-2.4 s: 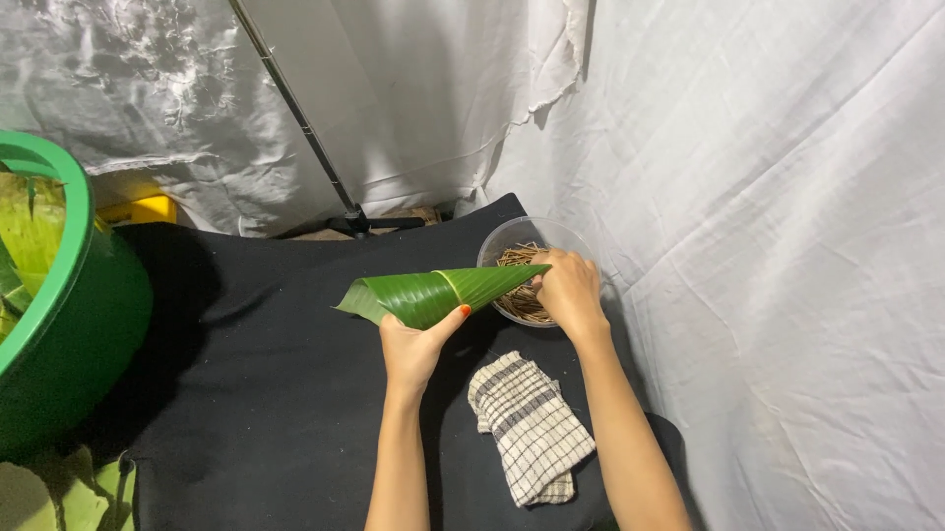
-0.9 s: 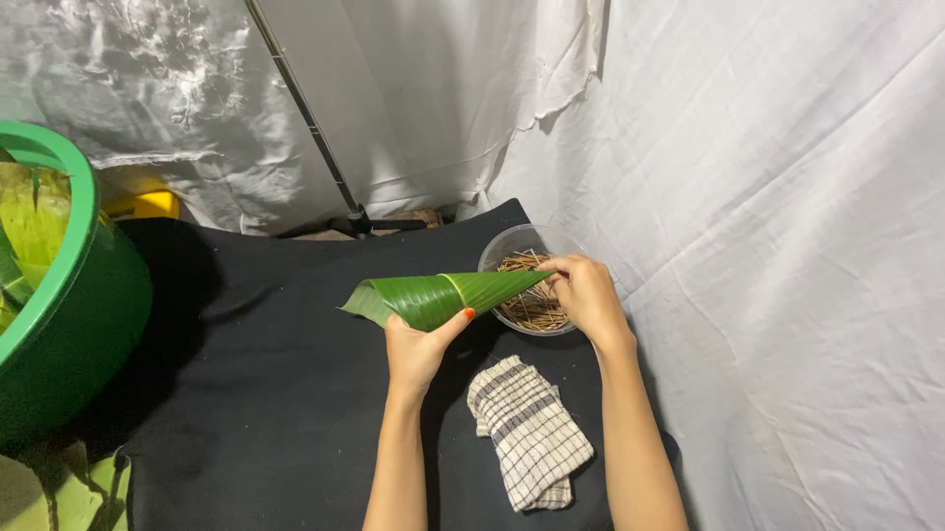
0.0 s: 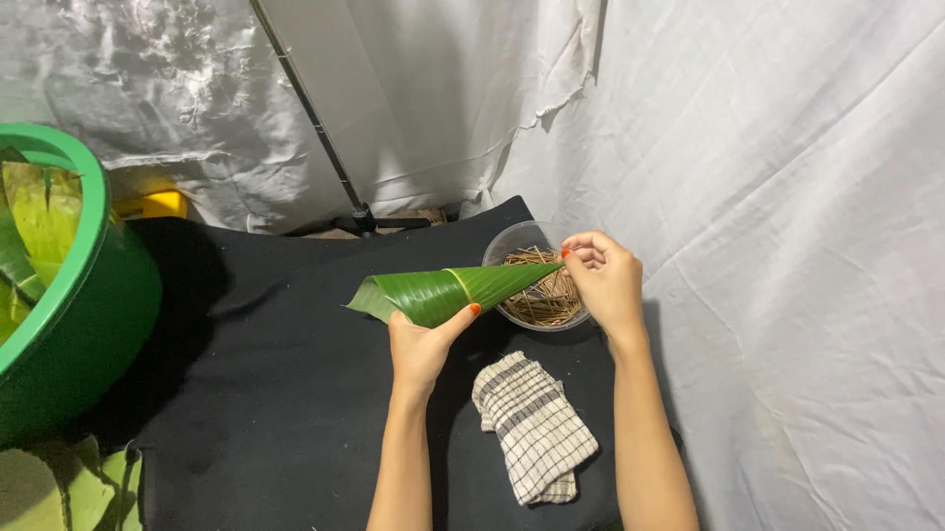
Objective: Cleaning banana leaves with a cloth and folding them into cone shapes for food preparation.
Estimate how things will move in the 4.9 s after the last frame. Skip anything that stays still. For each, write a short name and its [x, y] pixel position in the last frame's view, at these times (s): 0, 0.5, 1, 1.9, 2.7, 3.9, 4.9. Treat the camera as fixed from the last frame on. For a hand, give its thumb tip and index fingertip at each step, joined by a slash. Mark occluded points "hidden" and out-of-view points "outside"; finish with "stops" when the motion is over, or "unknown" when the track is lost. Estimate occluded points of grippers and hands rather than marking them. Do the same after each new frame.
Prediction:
rolled banana leaf cone: [450, 291] [307, 390] [225, 476] [248, 466] [246, 470] [235, 475] [235, 476]
small wooden toothpick: hidden [453, 348] [365, 432] [290, 487] [277, 494] [297, 481] [284, 487]
left hand: [482, 313]/[459, 298] [339, 415]/[315, 393] [251, 503]/[234, 473] [279, 492]/[260, 466] [295, 489]/[275, 458] [262, 499]/[254, 490] [265, 499]/[260, 493]
right hand: [569, 262]/[561, 251] [460, 340]/[449, 329] [370, 421]/[362, 412] [299, 485]/[309, 489] [289, 490]/[289, 505] [307, 489]/[305, 477] [298, 498]/[298, 500]

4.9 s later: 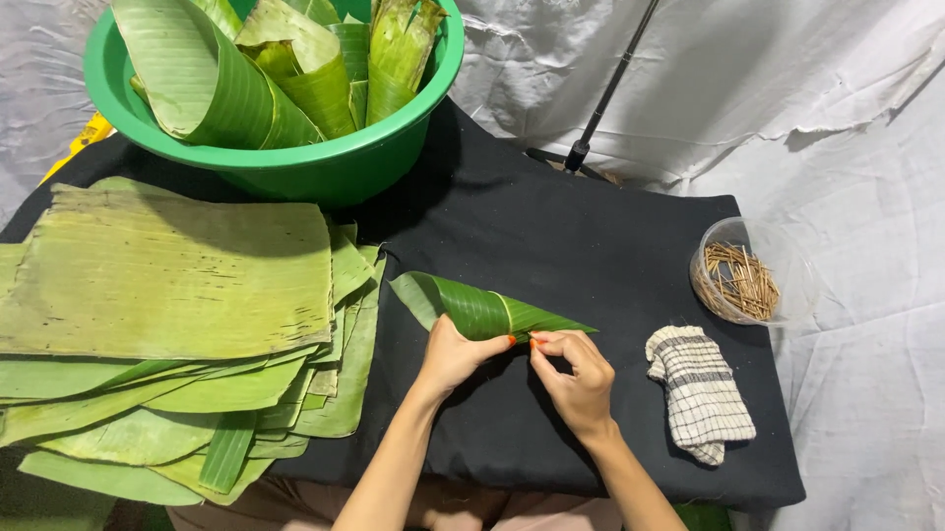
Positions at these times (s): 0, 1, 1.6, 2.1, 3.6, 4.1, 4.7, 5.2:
left hand: [506, 341]/[502, 335] [510, 347]/[498, 321] [508, 343]/[505, 325] [515, 357]/[504, 329] [526, 348]/[504, 338] [521, 354]/[507, 324] [503, 323]/[500, 312] [469, 301]/[477, 296]
right hand: [535, 352]/[543, 352] [544, 334]/[543, 332] [544, 335]/[541, 330] [544, 335]/[539, 335] [537, 342]/[530, 341] [541, 336]/[538, 334] [561, 336]/[561, 321] [579, 333]/[582, 313]

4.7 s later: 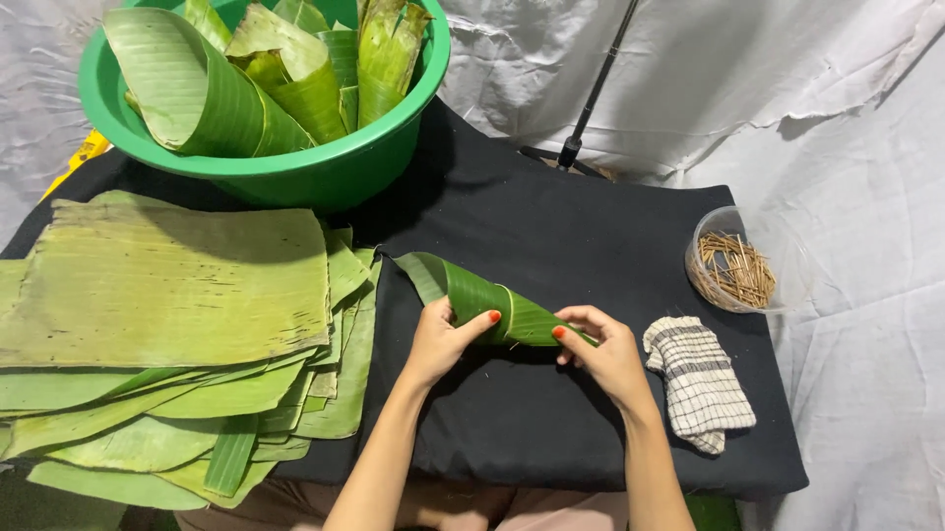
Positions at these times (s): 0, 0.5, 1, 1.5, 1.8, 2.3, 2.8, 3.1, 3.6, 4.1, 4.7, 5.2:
rolled banana leaf cone: [495, 308] [494, 294] [484, 286] [494, 294] [497, 295] [493, 302] [488, 308] [498, 314] [489, 294] [484, 281] [489, 302] [472, 287]
small wooden toothpick: [514, 345] hidden hidden hidden hidden [541, 322] [532, 339] [532, 340] [521, 333] hidden hidden hidden
left hand: [497, 318]/[493, 308] [462, 297]/[470, 293] [448, 302]/[433, 279] [447, 301]/[437, 286] [455, 295]/[434, 281] [438, 293]/[413, 266] [431, 298]/[436, 291] [452, 308]/[463, 298] [411, 284]/[459, 269] [483, 334]/[451, 261] [495, 350]/[455, 259] [458, 308]/[461, 292]
right hand: [555, 330]/[555, 315] [573, 326]/[575, 306] [576, 325]/[578, 298] [578, 325]/[580, 308] [580, 326]/[586, 307] [579, 332]/[584, 326] [567, 344]/[565, 309] [580, 337]/[590, 301] [577, 340]/[584, 334] [544, 349]/[549, 312] [563, 340]/[564, 310] [581, 329]/[581, 311]

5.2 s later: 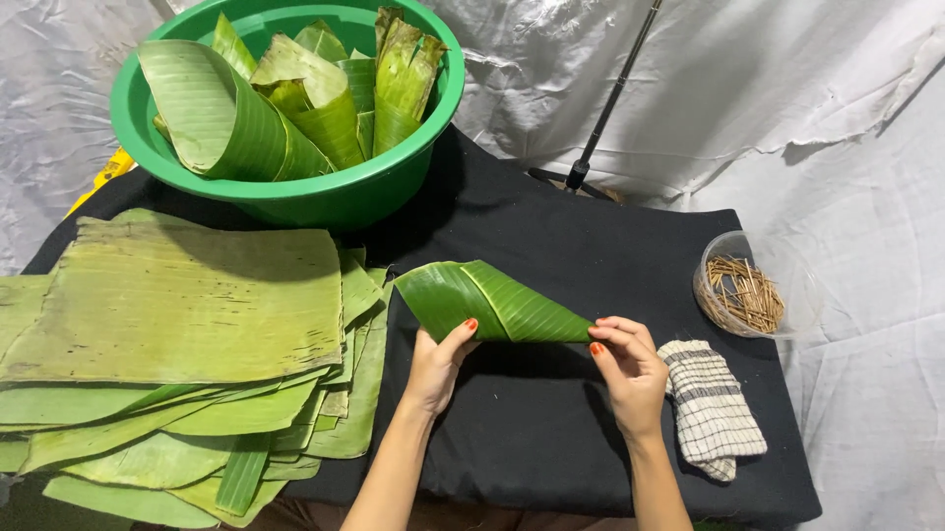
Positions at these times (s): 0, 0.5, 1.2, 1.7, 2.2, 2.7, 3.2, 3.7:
rolled banana leaf cone: [484, 305] [490, 295] [493, 316] [500, 344] [497, 353] [488, 350] [483, 256] [236, 12]
left hand: [470, 326]/[473, 310] [463, 319]/[460, 293] [442, 314]/[435, 280] [460, 314]/[448, 280] [459, 318]/[449, 282] [445, 318]/[438, 281] [443, 337]/[428, 267] [232, 166]/[142, 72]
right hand: [592, 349]/[592, 331] [604, 346]/[607, 321] [600, 354]/[619, 359] [592, 349]/[592, 322] [563, 373]/[559, 349] [541, 401]/[532, 351] [523, 335]/[512, 288] [281, 181]/[261, 89]

